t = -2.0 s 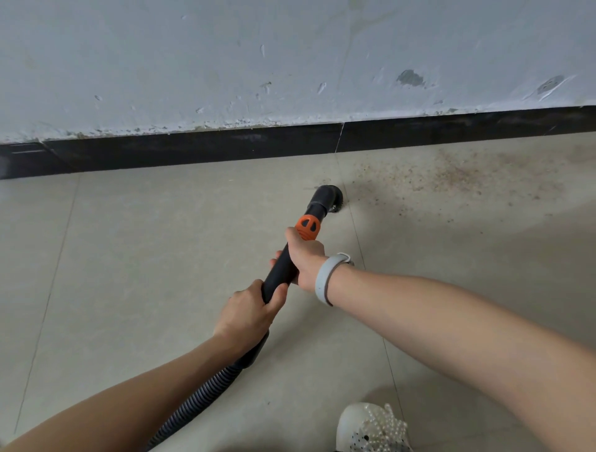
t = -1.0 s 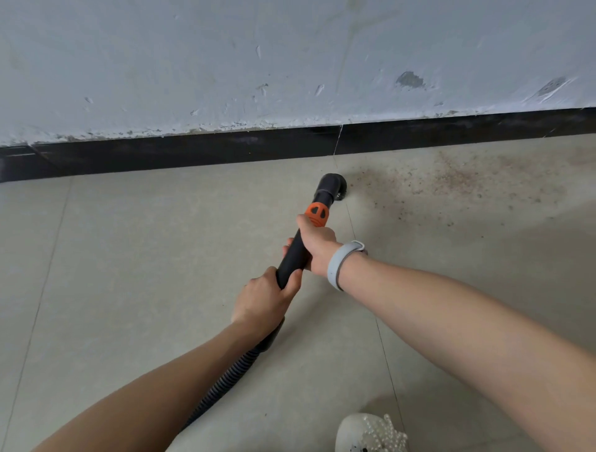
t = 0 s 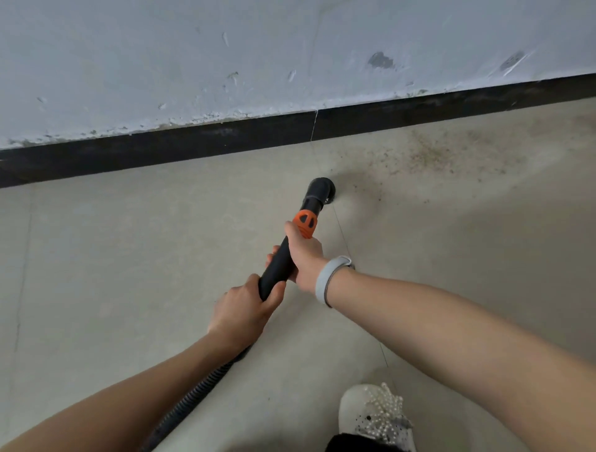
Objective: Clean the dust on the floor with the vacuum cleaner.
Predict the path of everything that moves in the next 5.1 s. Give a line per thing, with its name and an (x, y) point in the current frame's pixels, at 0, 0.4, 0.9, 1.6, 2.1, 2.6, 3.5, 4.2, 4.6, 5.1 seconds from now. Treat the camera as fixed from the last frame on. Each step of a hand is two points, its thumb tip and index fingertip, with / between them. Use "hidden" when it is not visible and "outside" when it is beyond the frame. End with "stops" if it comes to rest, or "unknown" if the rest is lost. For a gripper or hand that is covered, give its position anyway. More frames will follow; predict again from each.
black and orange vacuum wand with hose: (279, 267) (271, 324) (311, 263) (357, 211) (345, 223) (361, 213) (413, 196) (461, 173) (483, 161) (511, 147)
left hand: (280, 279)/(262, 296) (259, 342)/(233, 342) (305, 275)/(282, 287) (368, 221)/(360, 250) (354, 231)/(351, 253) (368, 221)/(361, 240) (424, 201)/(422, 220) (475, 175)/(470, 194) (496, 163)/(488, 181) (524, 149)/(511, 166)
right hand: (280, 227)/(282, 241) (285, 284)/(280, 300) (323, 227)/(316, 243) (340, 174)/(348, 188) (327, 192)/(334, 202) (348, 181)/(353, 192) (402, 160)/(400, 174) (453, 139)/(448, 157) (479, 130)/(471, 145) (507, 122)/(503, 135)

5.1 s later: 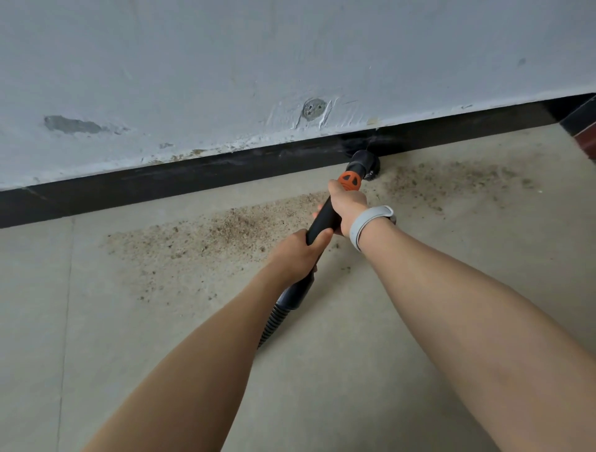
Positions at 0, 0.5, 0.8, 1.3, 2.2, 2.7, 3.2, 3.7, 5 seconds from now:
black and orange vacuum wand with hose: (325, 220) (226, 267) (101, 326) outside (35, 376) (106, 346) (192, 307) (265, 278) (255, 271)
left hand: (329, 228)/(316, 250) (228, 280)/(223, 310) (96, 346)/(105, 377) outside (25, 397)/(38, 437) (100, 366)/(104, 401) (190, 323)/(189, 358) (266, 292)/(259, 323) (256, 283)/(245, 312)
right hand: (326, 185)/(329, 200) (219, 221)/(226, 235) (69, 278)/(96, 290) outside/(21, 340) (5, 321)/(50, 327) (90, 294)/(111, 310) (176, 259)/(198, 272) (258, 231)/(266, 250) (258, 220)/(264, 239)

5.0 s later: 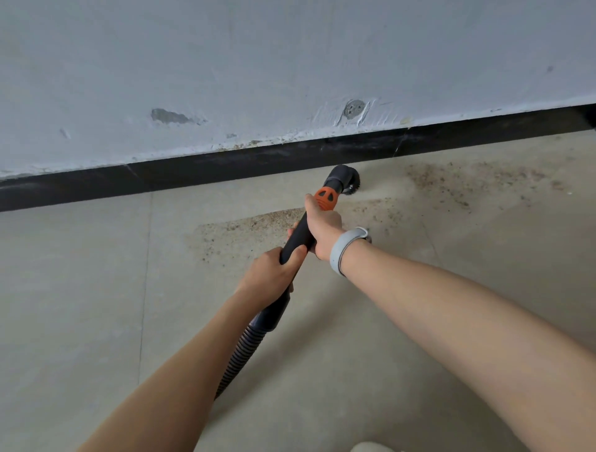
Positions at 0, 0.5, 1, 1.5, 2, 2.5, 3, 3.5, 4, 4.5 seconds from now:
black and orange vacuum wand with hose: (300, 239) (147, 301) (104, 359) (124, 326) (171, 309) (227, 291) (275, 270) (323, 254) (374, 245) (312, 255)
left hand: (301, 246)/(291, 269) (145, 315)/(143, 348) (97, 371)/(97, 418) (115, 333)/(123, 372) (164, 316)/(170, 356) (222, 298)/(224, 334) (267, 279)/(263, 313) (320, 260)/(311, 292) (372, 251)/(355, 278) (303, 263)/(284, 286)
right hand: (303, 198)/(306, 216) (139, 255)/(151, 273) (102, 318)/(112, 335) (113, 282)/(130, 299) (162, 268)/(184, 283) (221, 249)/(236, 265) (281, 233)/(284, 243) (338, 209)/(336, 223) (389, 206)/(381, 219) (337, 213)/(330, 229)

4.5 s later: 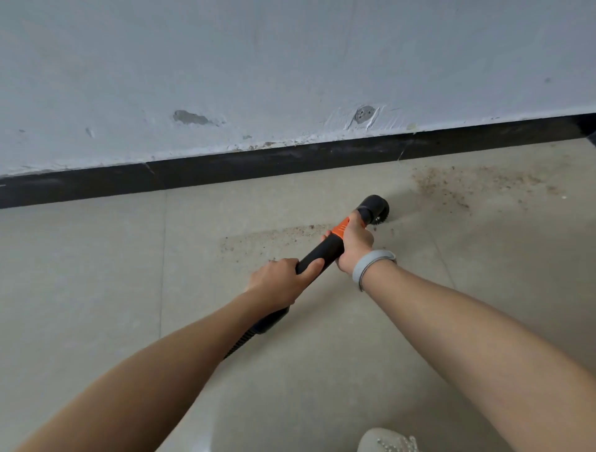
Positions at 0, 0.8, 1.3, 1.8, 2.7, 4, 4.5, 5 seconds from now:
black and orange vacuum wand with hose: (325, 252) (141, 396) (143, 331) (158, 341) (240, 308) (372, 278) (328, 314) (242, 340)
left hand: (318, 259)/(299, 281) (114, 422)/outside (124, 345)/(127, 381) (136, 359)/(143, 397) (229, 320)/(226, 356) (368, 286)/(353, 312) (320, 328)/(298, 348) (229, 361)/(217, 392)
right hand: (348, 213)/(340, 227) (168, 324)/(171, 337) (155, 271)/(170, 281) (174, 277)/(189, 288) (253, 254)/(257, 266) (391, 236)/(383, 251) (350, 266)/(340, 279) (254, 279)/(250, 295)

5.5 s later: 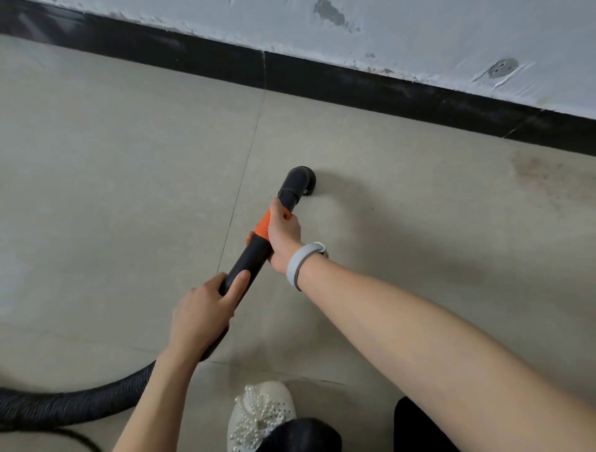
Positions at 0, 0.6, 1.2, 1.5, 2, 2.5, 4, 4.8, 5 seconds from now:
black and orange vacuum wand with hose: (253, 257) (248, 282) (241, 307) (225, 329) (281, 292) (346, 260) (388, 243) (559, 262) (579, 269)
left hand: (240, 269)/(232, 295) (236, 292)/(223, 319) (227, 320)/(216, 346) (208, 346)/(199, 372) (269, 304)/(245, 323) (338, 270)/(312, 289) (383, 249)/(353, 268) (570, 264)/(534, 272) (587, 274)/(552, 278)
right hand: (270, 202)/(265, 218) (273, 223)/(269, 237) (271, 249)/(267, 261) (253, 268)/(250, 281) (312, 242)/(301, 255) (373, 216)/(361, 231) (422, 206)/(403, 222) (593, 234)/(558, 246) outside/(582, 252)

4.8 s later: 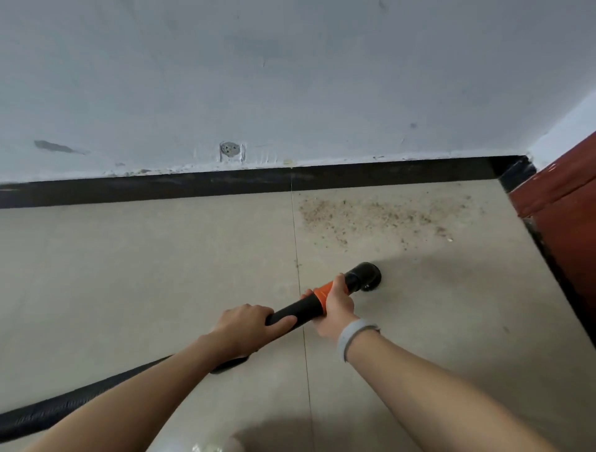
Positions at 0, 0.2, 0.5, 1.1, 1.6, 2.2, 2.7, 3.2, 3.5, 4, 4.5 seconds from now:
black and orange vacuum wand with hose: (302, 310) (328, 311) (310, 333) (229, 337) (262, 339) (377, 370) (371, 319) (254, 298) (235, 263) (285, 263) (325, 243)
left hand: (293, 315)/(268, 331) (319, 318)/(293, 329) (300, 342)/(279, 354) (218, 349)/(196, 371) (250, 348)/(230, 365) (372, 385)/(340, 378) (367, 329)/(336, 331) (252, 301)/(238, 326) (225, 266)/(218, 290) (280, 272)/(264, 288) (322, 248)/(304, 259)
right hand: (334, 273)/(320, 289) (357, 275)/(346, 287) (337, 293)/(327, 305) (255, 295)/(247, 309) (290, 294)/(283, 306) (413, 343)/(404, 352) (400, 291)/(391, 302) (254, 283)/(259, 288) (239, 237)/(244, 243) (290, 238)/(291, 244) (332, 220)/(328, 228)

